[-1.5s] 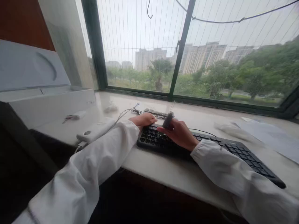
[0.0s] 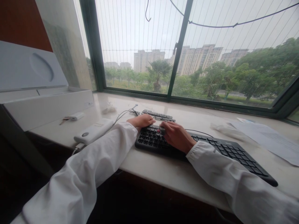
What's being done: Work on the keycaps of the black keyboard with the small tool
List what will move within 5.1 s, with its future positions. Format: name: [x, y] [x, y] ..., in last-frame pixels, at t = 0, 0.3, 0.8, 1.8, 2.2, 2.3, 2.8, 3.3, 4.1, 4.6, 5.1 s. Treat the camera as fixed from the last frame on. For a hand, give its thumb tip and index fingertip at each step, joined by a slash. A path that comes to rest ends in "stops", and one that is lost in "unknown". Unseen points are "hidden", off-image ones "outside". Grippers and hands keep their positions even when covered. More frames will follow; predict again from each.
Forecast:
small dark gray keyboard brush with wire keycap puller: [163, 128] [165, 126] [161, 131] [162, 128] [164, 126] [163, 127] [159, 132] [163, 128] [162, 126] [159, 128] [157, 131]
right hand: [159, 132]/[161, 131] [159, 134]/[163, 133] [156, 136]/[158, 134] [157, 136]/[161, 134] [157, 133]/[160, 132] [156, 134]/[160, 133] [155, 136]/[158, 134] [159, 130]/[162, 131] [155, 132]/[157, 131] [154, 136]/[156, 134] [153, 137]/[154, 135]

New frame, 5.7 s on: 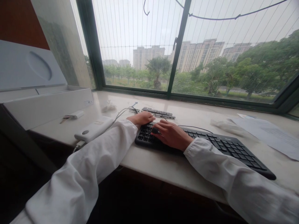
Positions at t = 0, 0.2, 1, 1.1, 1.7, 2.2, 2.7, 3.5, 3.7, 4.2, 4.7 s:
small dark gray keyboard brush with wire keycap puller: [155, 131] [155, 130] [162, 124] [162, 124] [164, 123] [162, 125] [162, 123] [163, 125] [163, 126] [163, 124] [166, 123]
right hand: [153, 135]/[154, 132] [152, 135]/[154, 132] [157, 132]/[156, 128] [157, 132]/[157, 129] [158, 130]/[157, 128] [157, 132]/[157, 129] [159, 129]/[158, 126] [158, 133]/[158, 130] [158, 133]/[157, 130] [160, 128]/[159, 126] [159, 130]/[160, 128]

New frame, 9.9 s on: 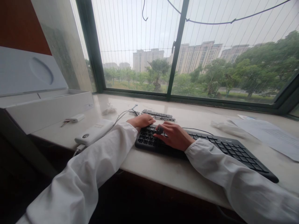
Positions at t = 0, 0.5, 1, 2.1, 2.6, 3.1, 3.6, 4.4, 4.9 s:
small dark gray keyboard brush with wire keycap puller: [159, 130] [159, 130] [159, 129] [158, 131] [163, 125] [163, 125] [159, 129] [161, 125] [158, 127]
right hand: [155, 136]/[157, 132] [155, 136]/[157, 131] [155, 135]/[157, 131] [154, 137]/[156, 131] [158, 130]/[161, 127] [157, 132]/[158, 130] [155, 136]/[157, 131] [155, 133]/[159, 130] [154, 134]/[155, 130]

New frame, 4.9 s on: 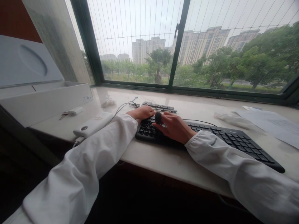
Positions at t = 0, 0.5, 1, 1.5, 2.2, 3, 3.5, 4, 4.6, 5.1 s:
small dark gray keyboard brush with wire keycap puller: [158, 118] [163, 115] [163, 117] [159, 121] [164, 117] [163, 122] [177, 106] [181, 104] [178, 105] [178, 104]
left hand: [155, 114]/[152, 118] [157, 113]/[152, 118] [157, 113]/[153, 118] [157, 113]/[152, 118] [157, 113]/[152, 118] [157, 113]/[153, 118] [157, 112]/[152, 116] [158, 127]/[166, 118] [157, 126]/[164, 121] [155, 121]/[165, 121]
right hand: [155, 125]/[156, 121] [158, 122]/[161, 121] [156, 125]/[159, 122] [158, 124]/[159, 121] [158, 125]/[160, 123] [158, 128]/[159, 124] [166, 111]/[169, 110] [170, 108]/[174, 111] stops

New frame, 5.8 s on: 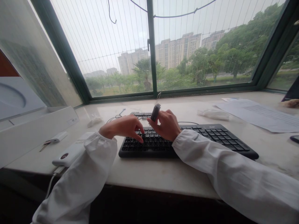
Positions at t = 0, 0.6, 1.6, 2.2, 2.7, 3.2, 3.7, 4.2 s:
left hand: [143, 142]/[143, 135] [143, 142]/[144, 135] [145, 138]/[149, 122] [147, 137]/[152, 123] [148, 138]/[153, 125] [143, 137]/[152, 124] [141, 138]/[151, 126] [141, 137]/[151, 124]

